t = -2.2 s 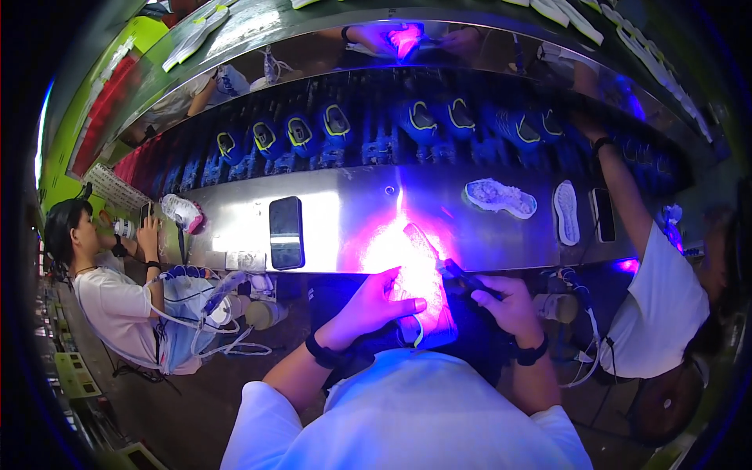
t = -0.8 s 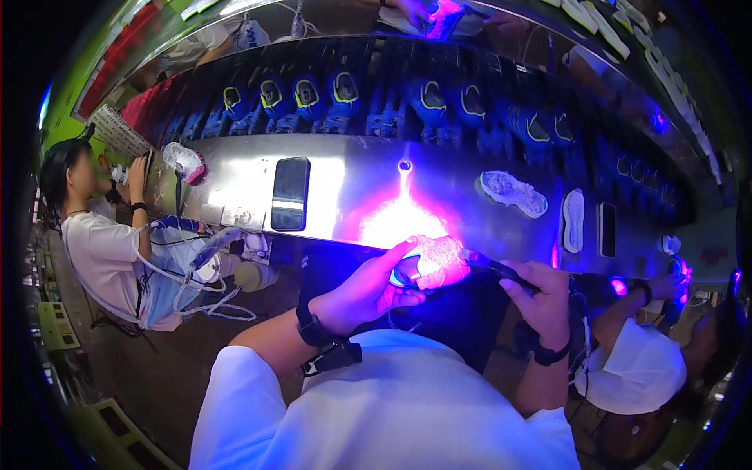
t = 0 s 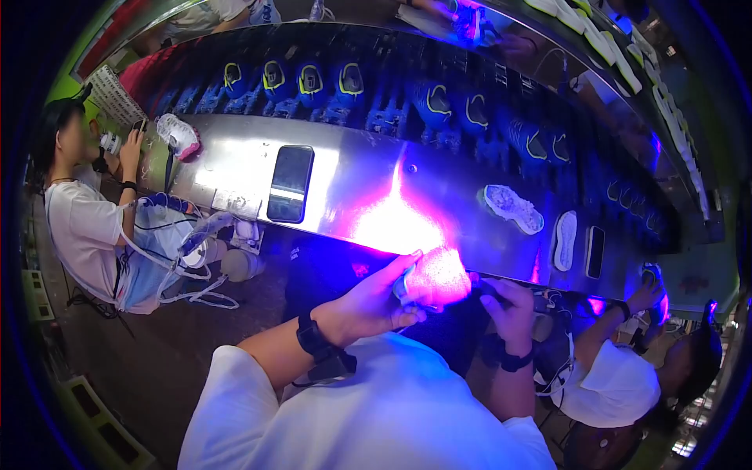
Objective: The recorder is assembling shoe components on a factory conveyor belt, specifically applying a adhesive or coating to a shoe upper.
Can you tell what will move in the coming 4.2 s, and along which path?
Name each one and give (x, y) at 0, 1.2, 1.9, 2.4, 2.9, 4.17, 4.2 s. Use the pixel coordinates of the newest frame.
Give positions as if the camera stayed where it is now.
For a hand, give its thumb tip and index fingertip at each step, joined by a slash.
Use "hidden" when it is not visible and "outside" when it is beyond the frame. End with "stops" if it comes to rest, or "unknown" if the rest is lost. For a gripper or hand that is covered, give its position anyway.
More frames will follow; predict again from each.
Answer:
black-handled adhesive brush: (489, 289) (515, 259) (516, 261) (517, 271) (518, 257) (464, 262) (464, 263)
blue shoe upper with lime collar: (436, 280) (384, 89) (378, 93) stops
blue shoe upper with lime collar: (475, 113) (475, 113) (472, 123) (442, 122) (482, 213) (430, 263) (431, 263)
left hand: (411, 254)/(445, 270) (405, 82)/(387, 75) (455, 146)/(462, 127) (460, 143)/(452, 108) (445, 232)/(466, 202) (427, 299)/(433, 268) (427, 299)/(433, 269)
right hand: (479, 295)/(482, 273) (509, 284)/(516, 263) (510, 281)/(512, 267) (511, 292)/(518, 280) (511, 273)/(518, 260) (466, 275)/(467, 265) (466, 278)/(466, 268)

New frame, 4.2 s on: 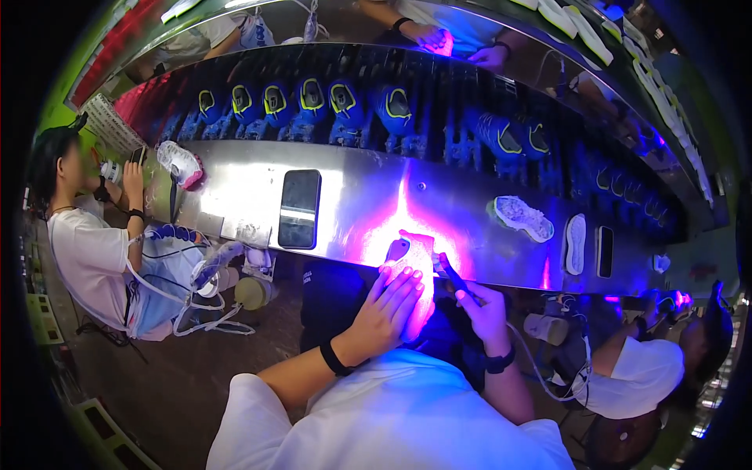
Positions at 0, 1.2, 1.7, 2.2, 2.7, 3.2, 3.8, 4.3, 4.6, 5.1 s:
black-handled adhesive brush: (454, 276) (481, 309) (492, 319) (524, 291) (525, 251) (520, 261) (511, 276) (514, 283) (521, 295) (532, 303)
blue shoe upper with lime collar: (411, 280) (434, 277) (459, 270) (483, 250) (485, 222) (473, 273) (471, 288) (483, 277) (488, 270) (479, 268)
left hand: (414, 318)/(417, 285) (443, 313)/(449, 277) (474, 298)/(471, 255) (496, 270)/(486, 221) (475, 245)/(485, 192) (470, 310)/(472, 245) (476, 312)/(458, 268) (491, 286)/(473, 262) (500, 283)/(482, 252) (485, 263)/(468, 253)
right hand: (456, 292)/(456, 281) (481, 321)/(478, 304) (492, 333)/(487, 318) (520, 304)/(527, 288) (520, 266)/(525, 250) (523, 275)/(519, 261) (514, 293)/(513, 281) (516, 299)/(513, 286) (524, 309)/(521, 297) (535, 318)/(536, 301)

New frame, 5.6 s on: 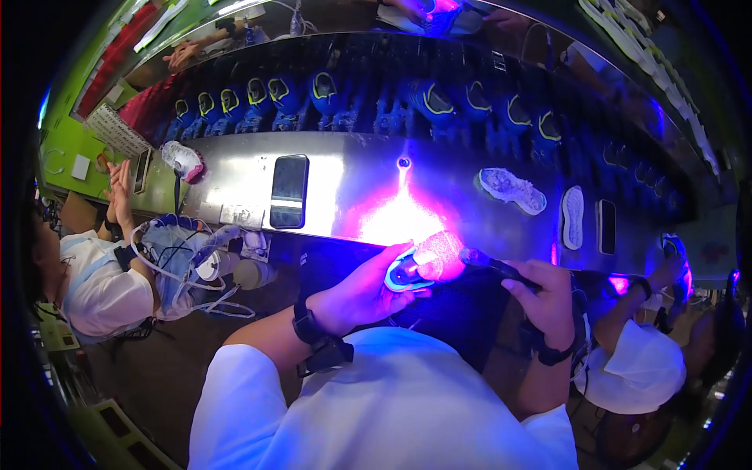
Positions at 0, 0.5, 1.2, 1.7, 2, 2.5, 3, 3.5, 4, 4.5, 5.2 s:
black-handled adhesive brush: (496, 267) (492, 270) (505, 241) (541, 238) (522, 227) (521, 240) (531, 253) (532, 250) (481, 240) (480, 259) (491, 277)
blue shoe upper with lime collar: (428, 261) (431, 264) (399, 129) (372, 94) stops
blue shoe upper with lime collar: (435, 101) (435, 101) (435, 101) (435, 101) (436, 93) (424, 94) (408, 94) stops
blue shoe upper with lime collar: (477, 98) (477, 98) (477, 98) (477, 98) (477, 98) (477, 98) (484, 117) (457, 240) (447, 252) (445, 251) (464, 250)
left hand: (404, 240)/(427, 255) (405, 247)/(447, 272) (399, 128)/(380, 117) (395, 76)/(379, 69) (438, 124)/(428, 84) (429, 118)/(428, 71) (467, 152)/(466, 106) (453, 249)/(474, 226) (451, 291)/(445, 254) (437, 293)/(449, 266) (456, 289)/(460, 256)
right hand: (504, 286)/(506, 261) (486, 287)/(487, 265) (500, 268)/(502, 251) (534, 262)/(540, 244) (519, 251)/(526, 232) (518, 261)/(523, 242) (524, 273)/(529, 259) (529, 265)/(531, 252) (486, 255)/(486, 244) (484, 272)/(483, 260) (493, 289)/(489, 275)

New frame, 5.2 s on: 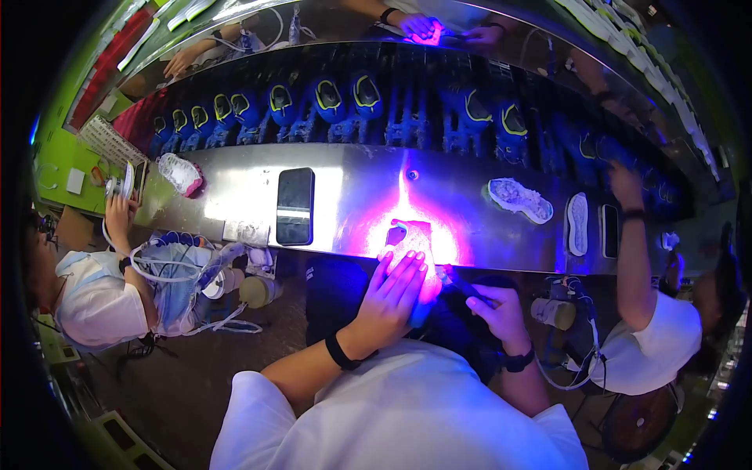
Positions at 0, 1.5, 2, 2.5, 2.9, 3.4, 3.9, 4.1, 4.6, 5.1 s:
black-handled adhesive brush: (465, 288) (528, 250) (511, 244) (510, 258) (505, 286) (524, 289) (525, 292) (527, 289) (539, 266) (537, 263)
blue shoe upper with lime collar: (412, 266) (473, 217) (459, 223) (461, 272) (469, 273) (480, 258) (476, 257) (472, 257) (484, 266) (492, 269)
left hand: (423, 303)/(423, 268) (489, 242)/(479, 192) (447, 258)/(457, 197) (461, 309)/(457, 245) (469, 289)/(457, 257) (491, 267)/(454, 232) (488, 262)/(468, 241) (479, 255)/(467, 240) (464, 248)/(477, 258) (475, 262)/(504, 286)
right hand: (467, 301)/(465, 285) (525, 265)/(532, 248) (511, 258)/(511, 246) (514, 274)/(511, 258) (505, 297)/(503, 282) (527, 300)/(525, 285) (531, 307)/(530, 291) (528, 305)/(528, 288) (547, 281)/(548, 260) (535, 277)/(536, 257)

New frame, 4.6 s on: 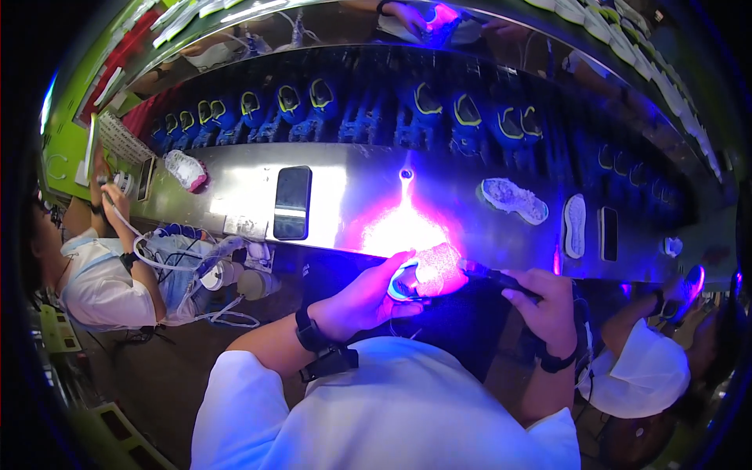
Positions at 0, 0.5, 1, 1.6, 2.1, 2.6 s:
black-handled adhesive brush: (493, 276) (499, 272) (489, 248) (522, 255) (523, 234) (532, 251)
blue shoe upper with lime collar: (429, 271) (441, 275) (438, 250) (369, 110) (363, 104) (363, 104)
blue shoe upper with lime collar: (427, 101) (427, 101) (427, 101) (427, 101) (424, 104) (403, 107)
left hand: (404, 250)/(426, 262) (422, 266)/(455, 295) (426, 241)/(447, 227) (379, 92)/(365, 87) (432, 121)/(421, 84) (460, 135)/(456, 89)
right hand: (504, 295)/(505, 270) (495, 288)/(498, 265) (488, 273)/(491, 252) (518, 280)/(523, 260) (521, 260)/(524, 242) (527, 275)/(531, 258)

